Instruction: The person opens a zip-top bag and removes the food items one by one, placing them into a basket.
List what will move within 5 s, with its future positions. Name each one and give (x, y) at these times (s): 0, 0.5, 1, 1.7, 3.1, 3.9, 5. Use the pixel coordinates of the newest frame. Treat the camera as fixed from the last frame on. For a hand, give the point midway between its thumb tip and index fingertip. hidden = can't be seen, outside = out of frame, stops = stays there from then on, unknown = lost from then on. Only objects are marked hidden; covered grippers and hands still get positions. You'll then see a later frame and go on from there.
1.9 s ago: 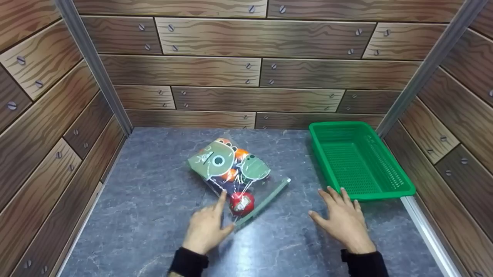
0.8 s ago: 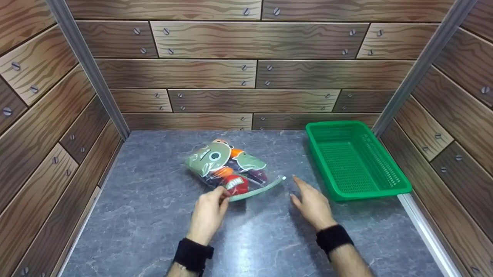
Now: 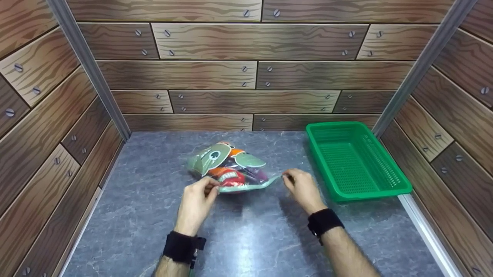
printed zip-top bag: (231, 168) (248, 167) (251, 172) (252, 174) (257, 177) (254, 174) (258, 181)
red bell pepper: (232, 179) (239, 170) (232, 172) (225, 166) hidden (233, 175) (245, 190)
left hand: (227, 189) (225, 174) (228, 167) (260, 175) (269, 176) (220, 174) (248, 189)
right hand: (289, 179) (305, 162) (297, 162) (288, 170) (291, 171) (305, 169) (302, 173)

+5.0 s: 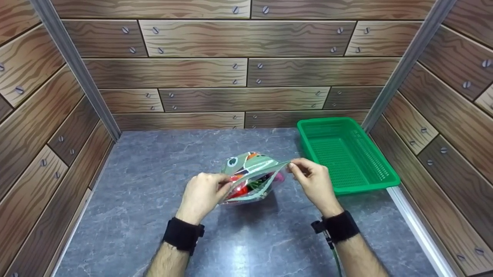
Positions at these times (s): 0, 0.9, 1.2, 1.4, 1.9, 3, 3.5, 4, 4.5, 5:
red bell pepper: (238, 187) (249, 201) (250, 201) (247, 198) (248, 200) (244, 201) (242, 202) (242, 202) (244, 205) (249, 200)
left hand: (240, 186) (261, 187) (258, 190) (256, 182) (254, 170) (255, 171) (251, 173) stops
right hand: (294, 168) (294, 171) (295, 171) (297, 172) (297, 178) (262, 197) (257, 197) (249, 206) (251, 208) (257, 203)

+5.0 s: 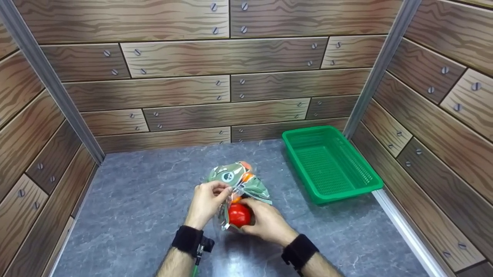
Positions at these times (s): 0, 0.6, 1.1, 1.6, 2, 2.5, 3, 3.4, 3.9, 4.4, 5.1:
printed zip-top bag: (241, 190) (239, 195) (240, 196) (240, 196) (241, 195) (241, 195) (240, 195) (234, 194) (216, 211) stops
red bell pepper: (240, 215) (277, 187) (318, 168) (328, 180) (323, 186) stops
orange carrot with green stem: (236, 200) (236, 200) (236, 200) (236, 200) (236, 200) (236, 200) (236, 200) (229, 198) (211, 214) stops
left hand: (239, 191) (238, 188) (237, 187) (240, 184) (240, 183) (240, 182) (240, 182) (240, 184) (239, 188) (233, 177) (231, 177)
right hand: (248, 217) (286, 191) (325, 172) (336, 184) (333, 184) (310, 174) (269, 210) (265, 207) (258, 203) (262, 198) (254, 204)

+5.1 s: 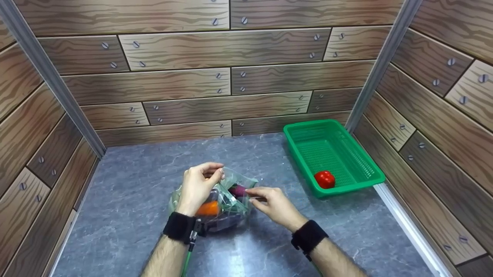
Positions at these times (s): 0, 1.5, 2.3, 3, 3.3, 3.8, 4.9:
orange carrot with green stem: (209, 209) (209, 209) (213, 211) (217, 208) (225, 207) (221, 211) (241, 202)
left hand: (231, 171) (233, 182) stops
right hand: (255, 198) (242, 201) (242, 211) (251, 203) (260, 203) (255, 215) (271, 199)

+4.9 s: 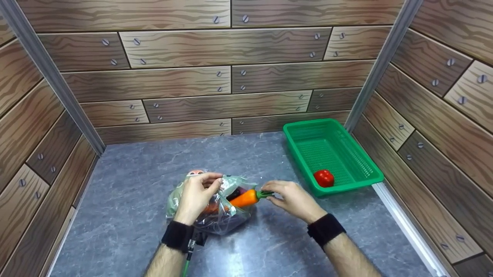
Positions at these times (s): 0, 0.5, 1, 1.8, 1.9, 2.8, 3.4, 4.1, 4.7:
orange carrot with green stem: (241, 200) (256, 193) (268, 184) (295, 164) (298, 160) (323, 146) (323, 158) (324, 166) (324, 164)
right hand: (271, 197) (284, 192) (301, 184) (328, 167) (330, 164) (349, 153) (346, 161) (346, 171) (346, 170)

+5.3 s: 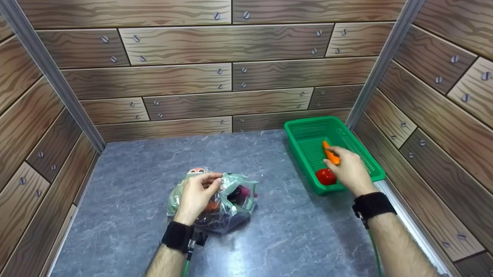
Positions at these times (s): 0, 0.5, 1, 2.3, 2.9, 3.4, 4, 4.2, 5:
right hand: (331, 158) (311, 164) (293, 177) (256, 196) (249, 198) (243, 199) (241, 199) (241, 199) (252, 202)

